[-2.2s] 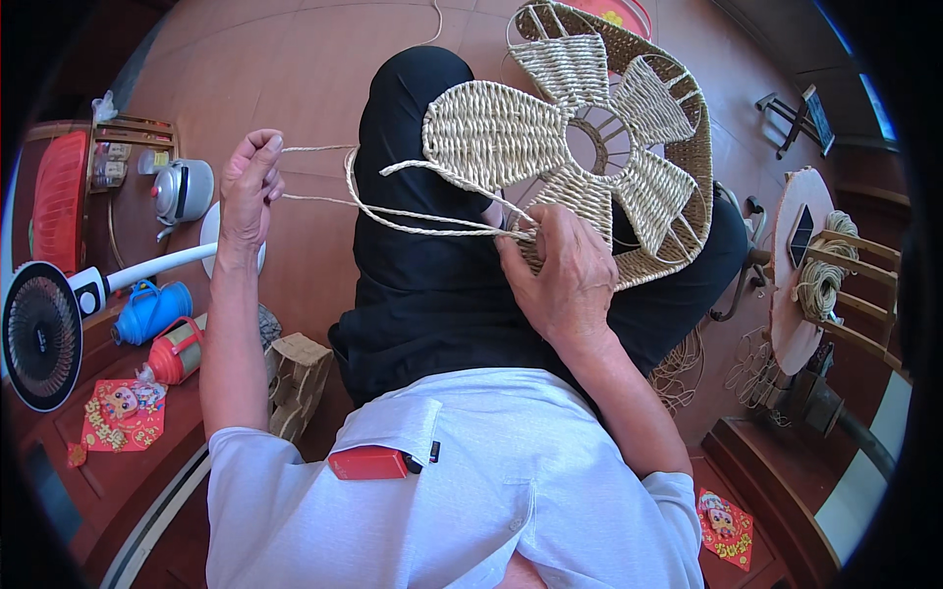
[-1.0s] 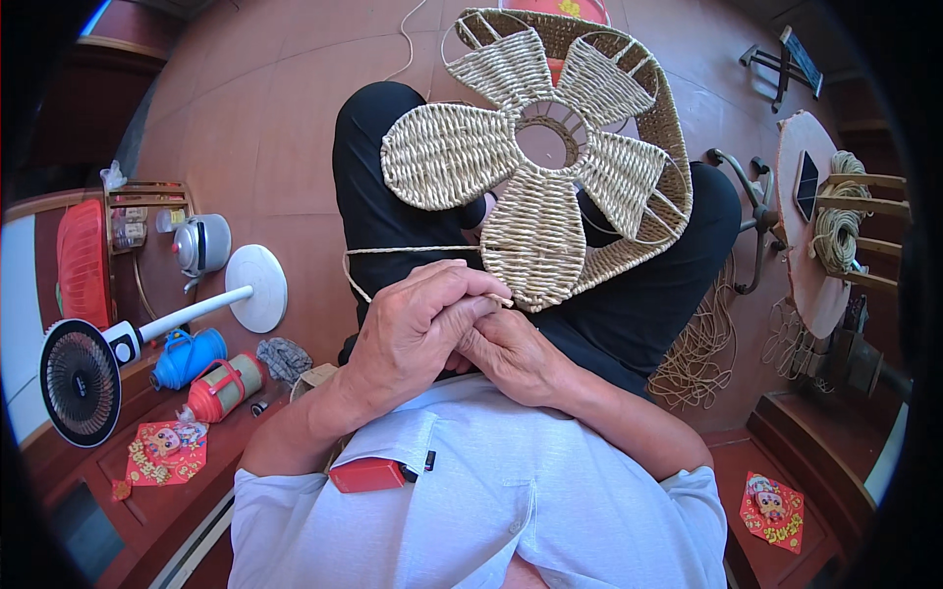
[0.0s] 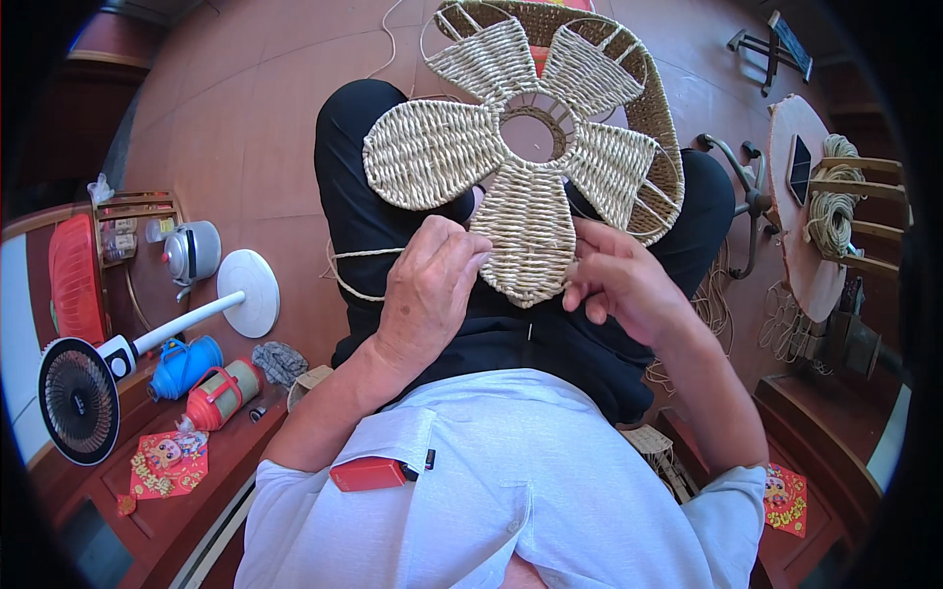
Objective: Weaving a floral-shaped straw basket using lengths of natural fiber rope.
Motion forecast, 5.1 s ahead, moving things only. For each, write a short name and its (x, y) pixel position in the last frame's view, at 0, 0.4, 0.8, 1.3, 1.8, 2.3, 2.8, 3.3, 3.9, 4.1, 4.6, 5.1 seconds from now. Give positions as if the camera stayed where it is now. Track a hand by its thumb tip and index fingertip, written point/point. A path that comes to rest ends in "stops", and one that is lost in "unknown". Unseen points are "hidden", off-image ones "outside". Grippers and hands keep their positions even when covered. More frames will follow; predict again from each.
shorter length of straw rope: (336, 259) (337, 260) (337, 260) (336, 268) (337, 271) (337, 273) (335, 279) (344, 288) (364, 276) stops
left hand: (476, 253)/(481, 242) (474, 253)/(491, 230) (466, 258)/(476, 227) (488, 242)/(485, 213) (498, 246)/(507, 225) (503, 250)/(514, 228) (503, 252)/(518, 198) (492, 265)/(498, 212) (518, 259)/(519, 249) (519, 256)/(518, 251) (519, 267)/(533, 252) (527, 255)/(542, 244)
right hand: (573, 265)/(547, 225) (561, 258)/(543, 244) (563, 262)/(540, 241) (561, 263)/(537, 238) (549, 296)/(542, 256) (539, 290)/(529, 256) (535, 273)/(539, 253) (543, 268)/(550, 260) (575, 266)/(578, 221) (572, 255)/(572, 220) (574, 256)/(569, 220) (586, 261)/(567, 207)

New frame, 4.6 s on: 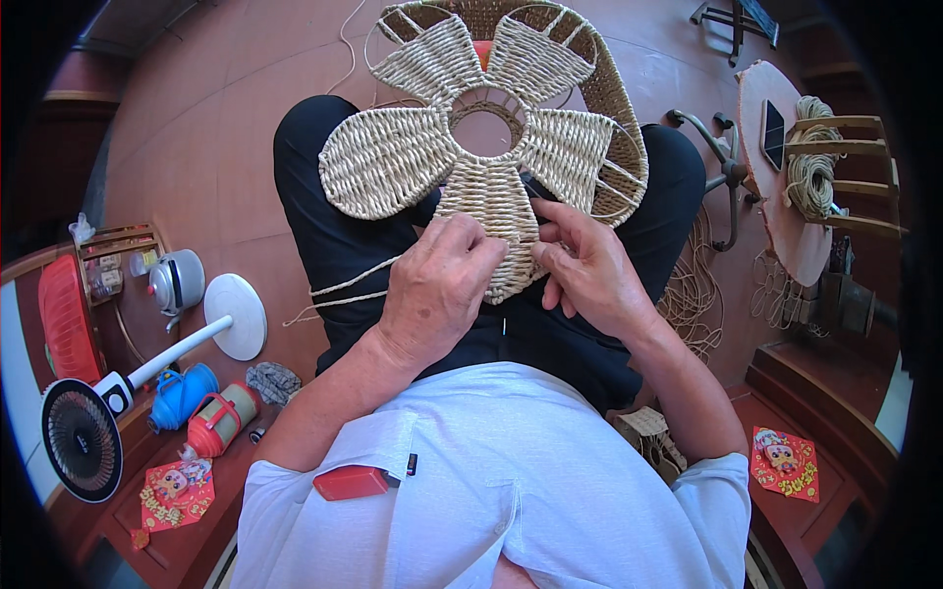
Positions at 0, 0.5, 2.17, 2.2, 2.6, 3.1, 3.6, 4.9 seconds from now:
shorter length of straw rope: (336, 287) (336, 287) (477, 283) (478, 287) (472, 285) (502, 286) (515, 293) (508, 315)
left hand: (485, 264)/(497, 248) (492, 251)/(505, 239) (353, 233)/(366, 219) (408, 259)/(413, 239) (436, 256)/(447, 267) (435, 237)/(448, 265) (448, 247)/(455, 264) (489, 264)/(508, 239)
right hand: (541, 248)/(534, 211) (553, 251)/(530, 198) (713, 187)/(712, 169) (713, 187)/(711, 169) (714, 189)/(709, 174) (721, 201)/(722, 188) (705, 204)/(709, 200) (537, 237)/(530, 204)

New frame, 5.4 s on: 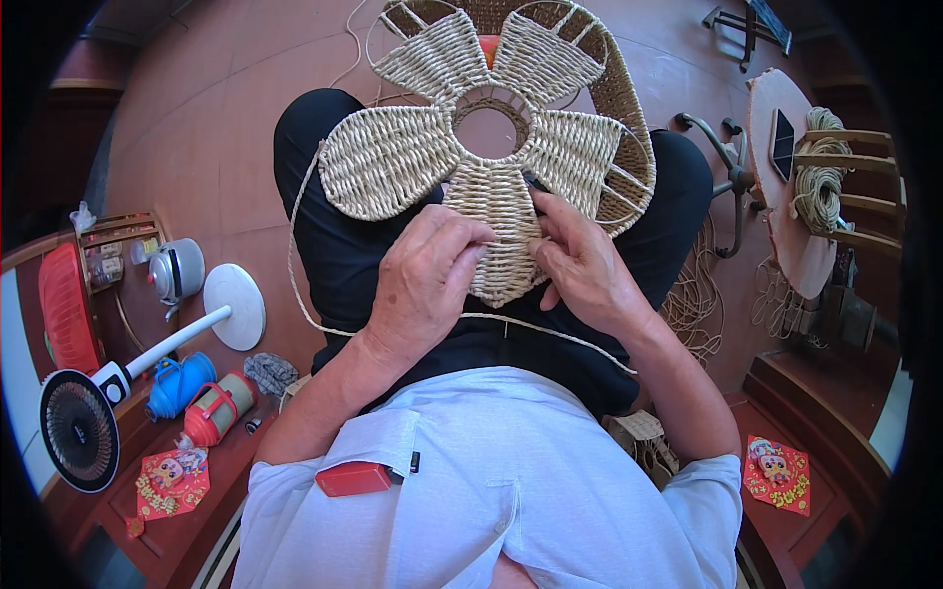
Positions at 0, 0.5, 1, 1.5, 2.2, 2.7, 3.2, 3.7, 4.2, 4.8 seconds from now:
shorter length of straw rope: (494, 317) (494, 314) (495, 314) (501, 314) (502, 316) (480, 313) (472, 312) (487, 316) (502, 312) (407, 325)
left hand: (471, 252)/(483, 237) (495, 247)/(500, 233) (488, 255)/(498, 243) (495, 263)/(501, 248) (501, 261)/(491, 252) (421, 201)/(418, 192) (421, 242)/(421, 233) (443, 278)/(427, 245) (489, 243)/(439, 192) (273, 239)/(279, 239)
right hand: (536, 241)/(524, 196) (538, 244)/(522, 205) (528, 248)/(509, 201) (531, 248)/(512, 215) (537, 256)/(509, 217) (528, 261)/(508, 214) (526, 248)/(520, 215) (569, 257)/(555, 213) (588, 251)/(585, 243) (596, 248)/(584, 237)

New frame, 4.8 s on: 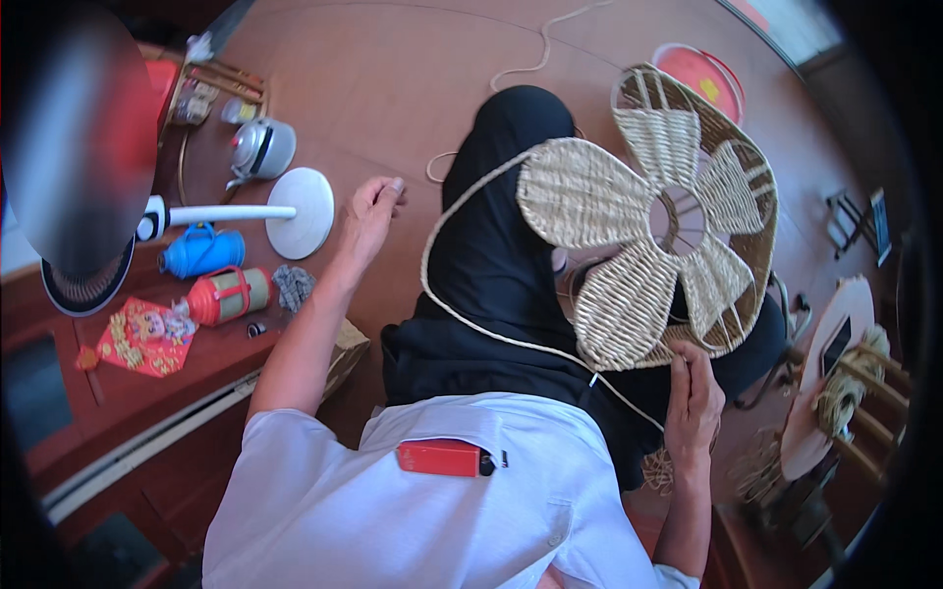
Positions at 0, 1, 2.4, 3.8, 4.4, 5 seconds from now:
flower-shaped woven straw basket: (666, 224) (666, 224) (666, 224) (666, 224) (669, 224) (724, 213)
orange-handled scissors: hidden hidden (581, 395) (389, 204) hidden hidden
shorter length of straw rope: (494, 334) (493, 400) (469, 329) (531, 345) (520, 342) (520, 342)
left hand: (400, 182)/(402, 185) (477, 272)/(474, 265) (594, 442)/(571, 445) (392, 210)/(385, 220) (447, 237)/(446, 231) (593, 307)/(599, 272)
right hand: (681, 358)/(676, 345) (688, 374)/(686, 372) (677, 355)/(669, 363) (802, 342)/(798, 317) (733, 258)/(737, 254) (761, 275)/(763, 301)

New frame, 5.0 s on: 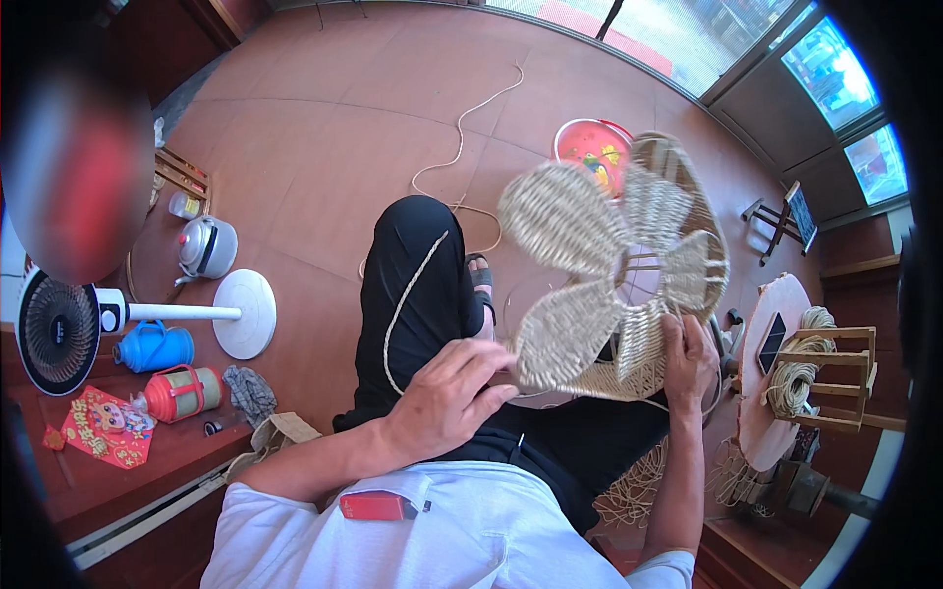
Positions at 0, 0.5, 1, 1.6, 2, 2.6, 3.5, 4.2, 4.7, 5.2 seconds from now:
flower-shaped woven straw basket: (626, 274) (610, 278) (571, 309) stops
shorter length of straw rope: (390, 346) (390, 346) (439, 394) (452, 416) (431, 331) (507, 361) (456, 437) (488, 454) (341, 252) (364, 287)
left hand: (512, 383)/(512, 354) (472, 253)/(467, 260) (450, 255)/(428, 269) (612, 513)/(644, 472) (307, 307)/(314, 329) (399, 347)/(397, 367) (373, 287)/(387, 285) (471, 443)/(463, 438) (342, 268)/(343, 279) (419, 255)/(417, 248)
right hand: (668, 317)/(677, 337) (625, 355)/(615, 357) (576, 380)/(572, 393) (709, 413)/(663, 456) (771, 360)/(758, 378) (746, 367)/(733, 379) (625, 403)/(599, 431) (624, 400)/(595, 434) (599, 395)/(608, 400) (576, 430)/(589, 434)

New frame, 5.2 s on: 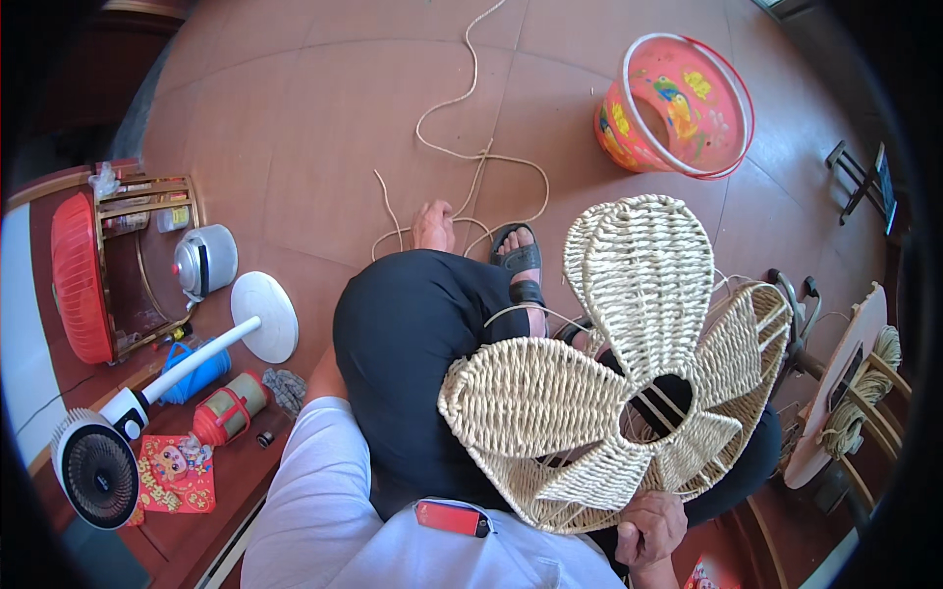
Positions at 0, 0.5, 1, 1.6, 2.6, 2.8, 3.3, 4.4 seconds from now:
long length of straw rope: (427, 115) (427, 115) (420, 127) (419, 129) (408, 171) (282, 239) (445, 127) (386, 130)
left hand: (441, 217)/(437, 209) (435, 233)/(434, 227) (433, 238)/(433, 235) (443, 242)/(443, 243) (81, 302)/(58, 270) outside (100, 178)/(98, 163) (147, 181)/(148, 153)
right hand: (614, 520)/(628, 518) (617, 518)/(626, 513) (615, 511)/(629, 510) (618, 512)/(632, 516) (669, 517)/(676, 505) (623, 533)/(698, 509) (833, 423)/(821, 411) (844, 405)/(845, 392)

